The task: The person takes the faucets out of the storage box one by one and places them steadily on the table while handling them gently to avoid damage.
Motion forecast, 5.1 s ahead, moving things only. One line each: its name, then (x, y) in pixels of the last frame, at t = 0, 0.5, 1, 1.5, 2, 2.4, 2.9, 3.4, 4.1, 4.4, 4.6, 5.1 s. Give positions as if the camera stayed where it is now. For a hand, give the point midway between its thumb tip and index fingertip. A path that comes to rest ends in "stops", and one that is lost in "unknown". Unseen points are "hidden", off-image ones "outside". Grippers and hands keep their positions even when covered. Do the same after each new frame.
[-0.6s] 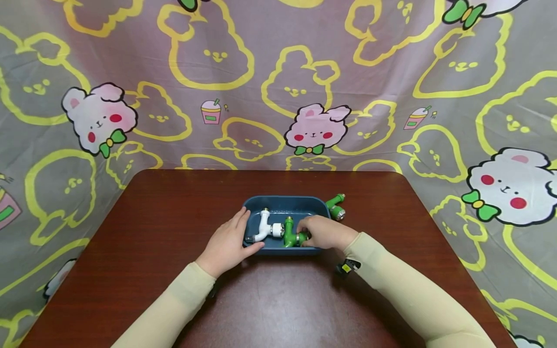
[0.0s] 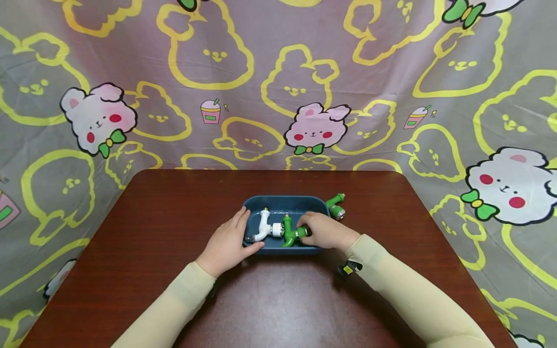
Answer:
green plastic faucet: (291, 233) (291, 231) (291, 229) (291, 229) (291, 229) (293, 223) (298, 214) (307, 205) (327, 194) (337, 192) (343, 190) (357, 190)
right hand: (299, 235) (296, 231) (295, 228) (294, 228) (294, 229) (297, 223) (304, 216) (315, 208) (335, 197) (345, 193) (351, 192) (363, 194)

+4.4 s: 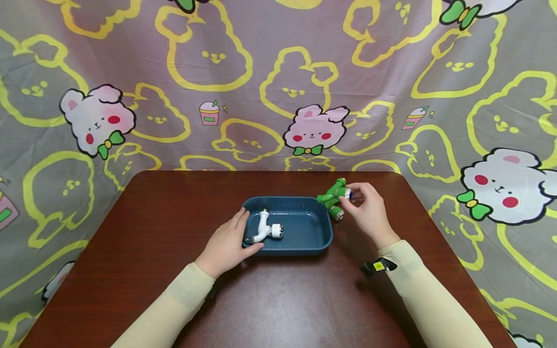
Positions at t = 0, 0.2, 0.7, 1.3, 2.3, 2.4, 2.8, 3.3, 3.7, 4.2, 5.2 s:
green plastic faucet: (336, 192) (342, 190) (356, 191) (361, 197) (358, 203) stops
right hand: (344, 194) (350, 193) (362, 194) (368, 199) (366, 205) (366, 205) (366, 209) (365, 212) (365, 214) (364, 213) (363, 204)

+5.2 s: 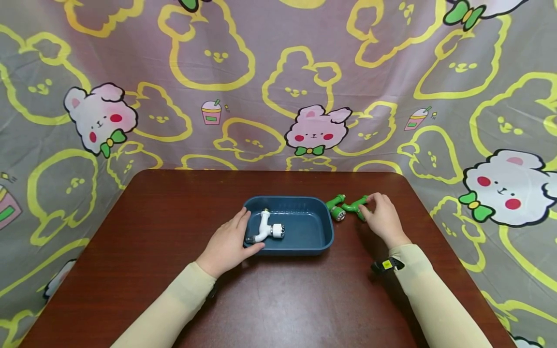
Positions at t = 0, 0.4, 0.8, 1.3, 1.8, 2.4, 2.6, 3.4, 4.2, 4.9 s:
right hand: (364, 205) (358, 201) (346, 197) (327, 197) (307, 206) (287, 221) (284, 226) (278, 229) (277, 230) (276, 233)

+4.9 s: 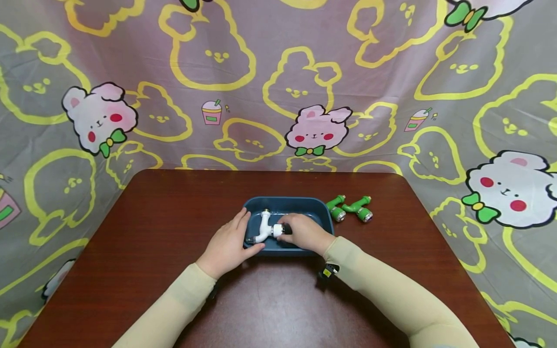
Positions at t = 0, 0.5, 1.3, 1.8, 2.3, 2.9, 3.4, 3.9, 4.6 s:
white plastic faucet: (266, 229) (269, 228) (278, 222) (287, 214) (303, 203) (326, 197) (340, 197) (350, 203) (361, 213)
right hand: (276, 234) (279, 230) (284, 222) (292, 214) (312, 205) (335, 200) (350, 200) (359, 206) (370, 216)

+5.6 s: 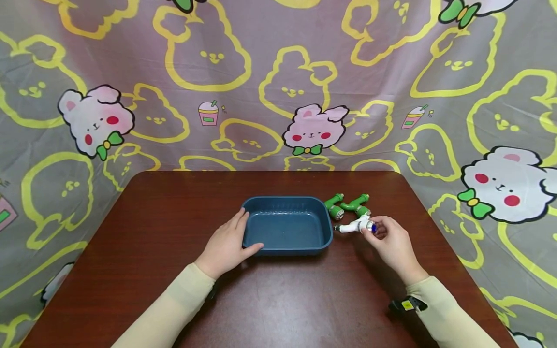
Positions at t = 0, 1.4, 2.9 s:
white plastic faucet: (359, 225) (356, 229) (352, 234)
right hand: (367, 228) (363, 233) (360, 246)

